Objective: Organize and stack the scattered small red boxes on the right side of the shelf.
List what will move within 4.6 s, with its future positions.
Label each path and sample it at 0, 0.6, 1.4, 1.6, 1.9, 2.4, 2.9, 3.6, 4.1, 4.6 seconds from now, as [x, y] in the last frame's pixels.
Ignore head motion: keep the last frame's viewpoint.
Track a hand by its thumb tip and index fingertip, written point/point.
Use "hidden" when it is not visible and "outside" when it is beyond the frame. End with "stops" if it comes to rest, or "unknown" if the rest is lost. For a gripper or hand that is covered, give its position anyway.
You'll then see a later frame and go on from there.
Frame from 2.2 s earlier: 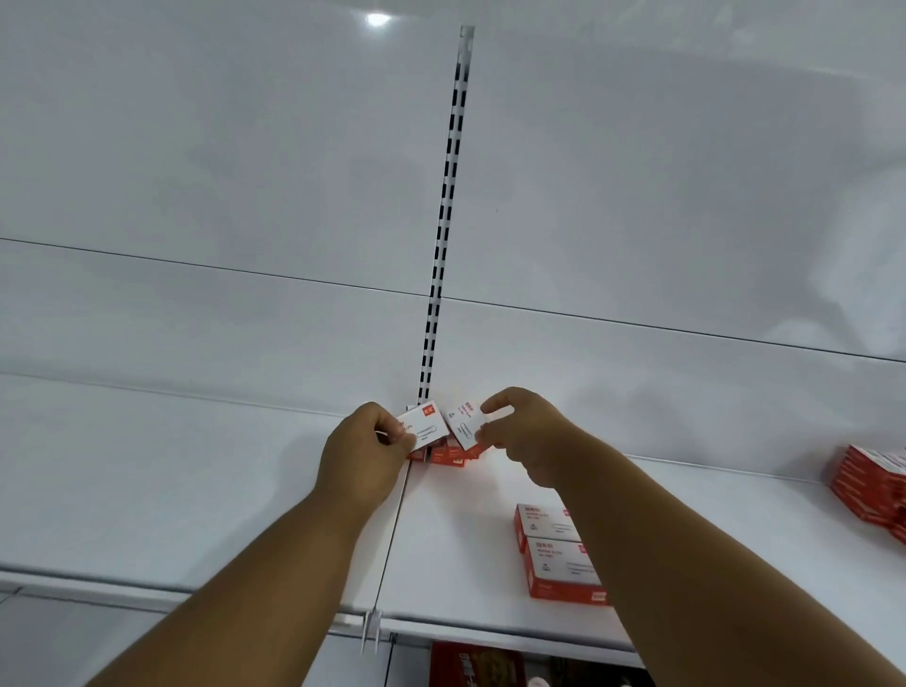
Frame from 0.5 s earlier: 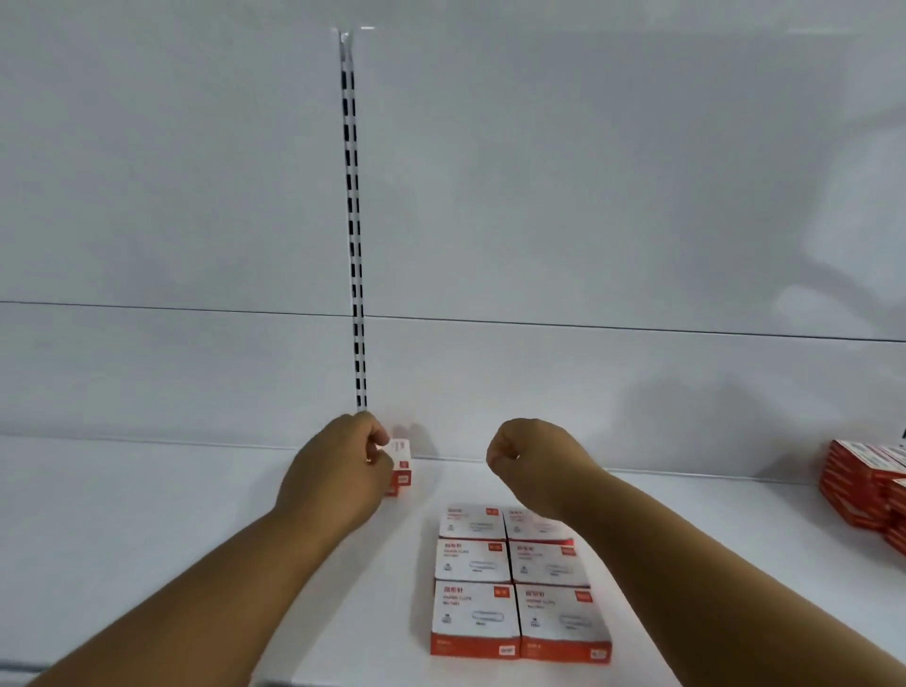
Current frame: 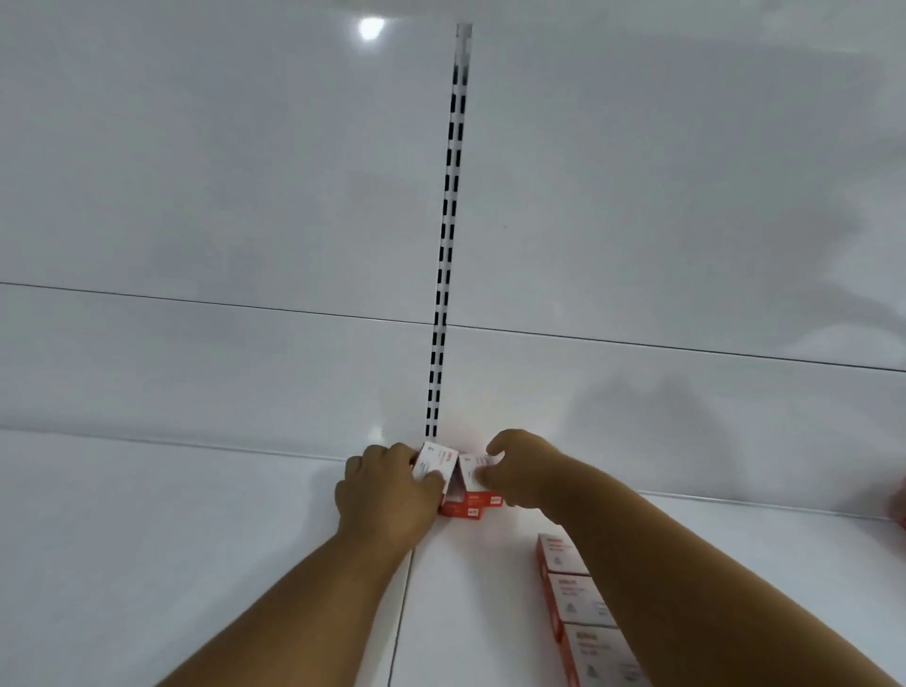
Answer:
red and white paper clip box: [435, 466] [494, 471] [569, 476] [562, 494] [564, 504] [567, 518] [567, 520] [558, 521] stops
red and white paper clip box: [480, 476] [586, 464] [638, 472] [627, 483] [624, 511] [625, 513] [634, 509] [621, 525] stops
red and white paper clip box: [405, 482] [405, 482] [405, 482] [405, 482] [405, 482] [405, 482] [405, 482] [417, 475] [426, 470] [440, 460]
red and white paper clip box: hidden hidden hidden hidden [479, 485] [479, 485] [479, 485] [468, 486] [460, 487] [487, 463]
left hand: [433, 465]/[418, 452] [488, 482]/[498, 428] [559, 471]/[569, 441] [547, 470]/[549, 462] [552, 486]/[559, 475] [561, 499]/[553, 489] [561, 500]/[558, 495] [502, 467]/[515, 460] [439, 478]/[430, 458] [438, 486]/[435, 429]
right hand: [476, 470]/[489, 463] [589, 478]/[592, 441] [637, 482]/[630, 445] [628, 483]/[636, 468] [626, 498]/[639, 508] [631, 499]/[637, 491] [632, 496]/[649, 489] [581, 489]/[591, 485] [459, 498]/[464, 471] [489, 466]/[488, 448]

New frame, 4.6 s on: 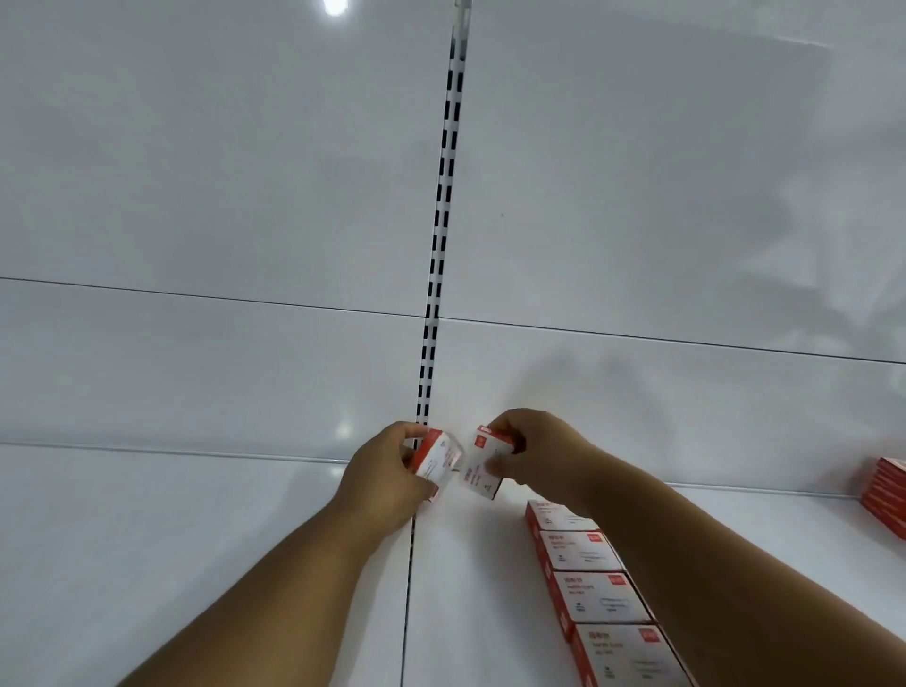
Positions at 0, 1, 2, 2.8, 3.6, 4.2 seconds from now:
red and white paper clip box: [435, 459] [548, 448] [563, 485] stops
red and white paper clip box: [487, 462] [627, 457] [598, 488] [612, 492] stops
left hand: [435, 486]/[429, 428] [522, 459]/[534, 434] [533, 468]/[547, 470] [529, 461]/[531, 469] [665, 656]/[624, 562] [663, 683]/[632, 569]
right hand: [488, 464]/[486, 446] [631, 458]/[621, 429] [609, 485]/[604, 481] [640, 489]/[649, 485] [748, 672]/[708, 562] outside/[678, 575]

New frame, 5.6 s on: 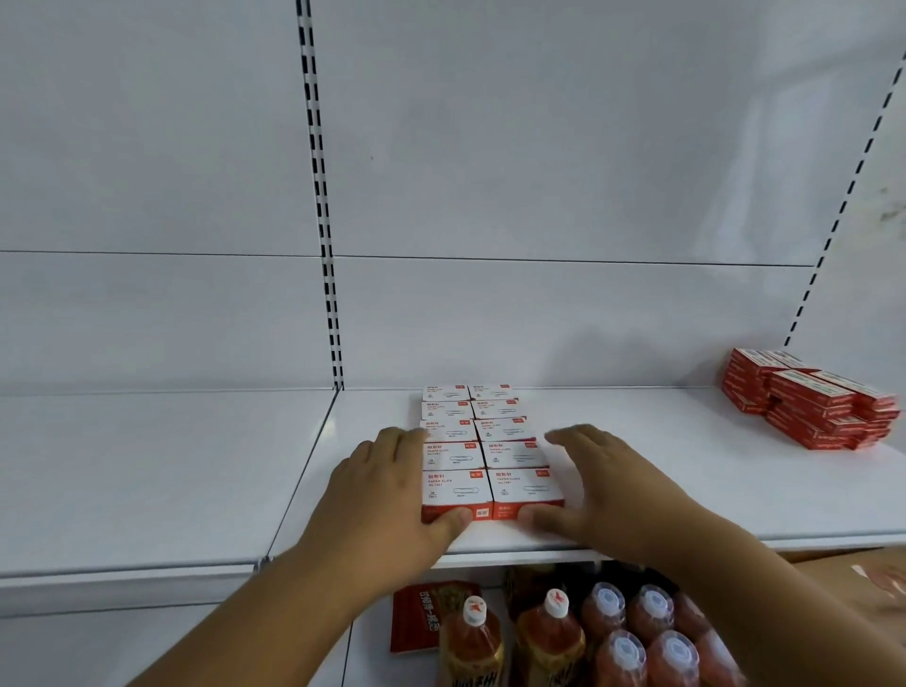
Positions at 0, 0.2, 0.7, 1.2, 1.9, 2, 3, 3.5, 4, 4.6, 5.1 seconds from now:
left hand: [476, 500]/[436, 416] [487, 500]/[477, 427] [482, 481]/[471, 429] [452, 440]/[458, 419] [426, 391]/[406, 418] [437, 394]/[418, 412] [436, 383]/[417, 409] [440, 383]/[416, 410] [436, 372]/[414, 382] [448, 383]/[448, 386] [441, 370]/[453, 372]
right hand: [514, 507]/[532, 428] [502, 503]/[494, 439] [502, 487]/[498, 441] [499, 439]/[489, 421] [513, 389]/[534, 412] [507, 393]/[530, 419] [495, 381]/[514, 404] [499, 381]/[520, 407] [489, 381]/[487, 379] [484, 389]/[488, 393] [490, 378]/[488, 374]

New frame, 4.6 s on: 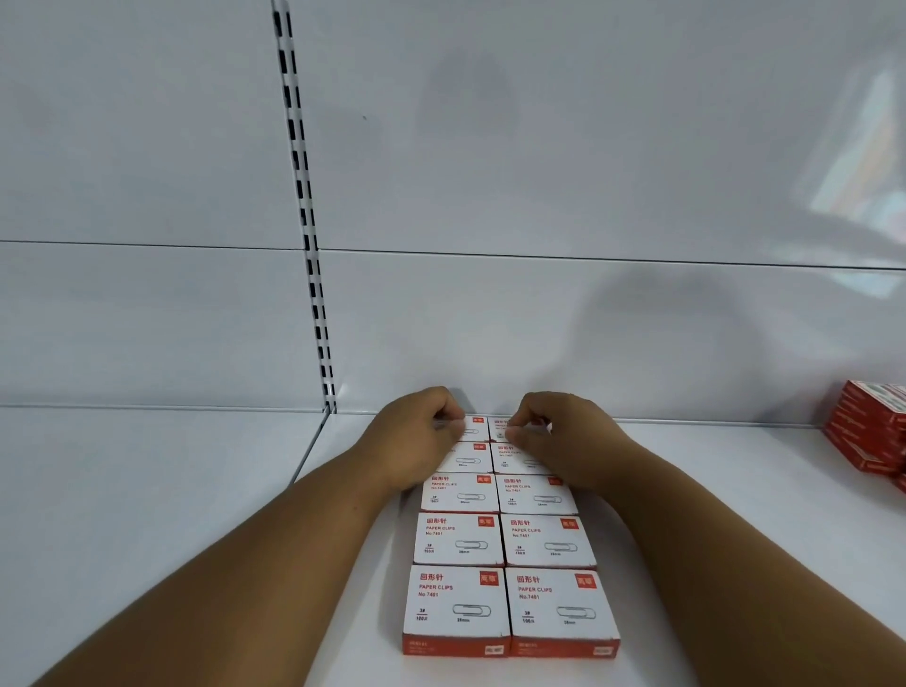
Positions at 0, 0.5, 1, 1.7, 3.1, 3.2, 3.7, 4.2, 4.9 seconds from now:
left hand: [461, 416]/[461, 419] [451, 404]/[467, 406] [482, 643]/[501, 514] [487, 651]/[481, 485] [426, 387]/[455, 402] [429, 393]/[460, 424] [422, 371]/[437, 388] [431, 369]/[445, 390] [446, 373]/[468, 399]
right hand: [508, 426]/[512, 431] [516, 421]/[514, 413] [543, 661]/[524, 512] [553, 648]/[546, 491] [569, 388]/[529, 426] [569, 391]/[534, 421] [577, 367]/[551, 393] [555, 371]/[522, 415] [538, 375]/[507, 419]

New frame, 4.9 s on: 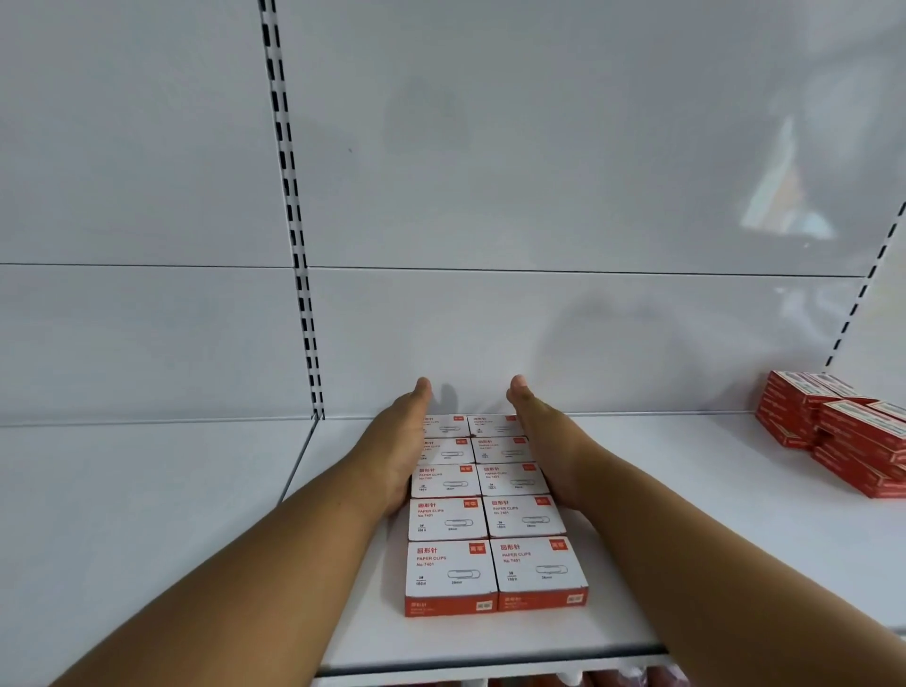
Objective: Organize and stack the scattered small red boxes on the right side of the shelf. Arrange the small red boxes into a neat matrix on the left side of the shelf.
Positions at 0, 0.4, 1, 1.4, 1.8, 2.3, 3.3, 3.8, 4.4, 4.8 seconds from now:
small red staple box: hidden hidden hidden hidden hidden outside [839, 437] [737, 532] [755, 556] [752, 563]
small red staple box: hidden hidden hidden hidden hidden hidden outside [825, 567] [857, 568] [826, 562]
left hand: [429, 376]/[449, 399] [466, 485]/[475, 435] [507, 592]/[497, 488] [497, 519]/[506, 451] [645, 481]/[655, 440] [877, 475]/[851, 438] [841, 430]/[849, 398] [732, 517]/[748, 492] [762, 543]/[751, 509] [773, 563]/[763, 515]
right hand: [511, 374]/[485, 414] [516, 472]/[507, 435] [534, 600]/[506, 491] [543, 482]/[525, 428] [674, 447]/[669, 389] outside/[892, 414] outside [844, 559]/[821, 518] [897, 590]/[826, 531] [850, 584]/[800, 530]

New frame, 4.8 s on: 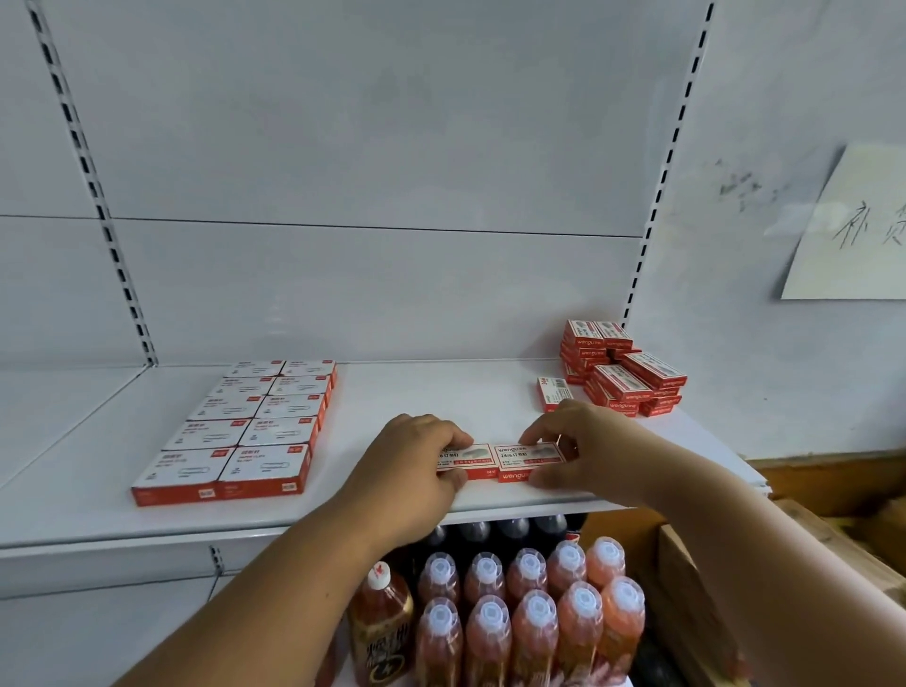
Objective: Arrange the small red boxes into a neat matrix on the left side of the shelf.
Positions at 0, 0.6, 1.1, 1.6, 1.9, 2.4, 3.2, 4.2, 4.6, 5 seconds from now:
small red staple box: [555, 394] [555, 394] [537, 403] [509, 351] [504, 340] [452, 370] [442, 403] [471, 431] stops
small red staple box: [653, 370] [653, 370] [648, 366] [667, 334] [646, 320] [560, 358] [534, 414] [521, 426] stops
left hand: [468, 458]/[477, 423] [484, 445]/[473, 415] [583, 384]/[545, 385] [560, 335]/[571, 305] [567, 338]/[566, 299] [495, 375]/[483, 319] [453, 379]/[458, 365] [500, 468]/[480, 400] [501, 468]/[482, 406] [506, 463]/[484, 391]
right hand: [527, 471]/[515, 436] [560, 415]/[558, 398] [642, 375]/[645, 353] [662, 360]/[667, 326] [637, 340]/[639, 308] [543, 358]/[540, 343] [546, 389]/[539, 386] [513, 478]/[500, 427] [512, 479]/[506, 435] [515, 473]/[518, 433]

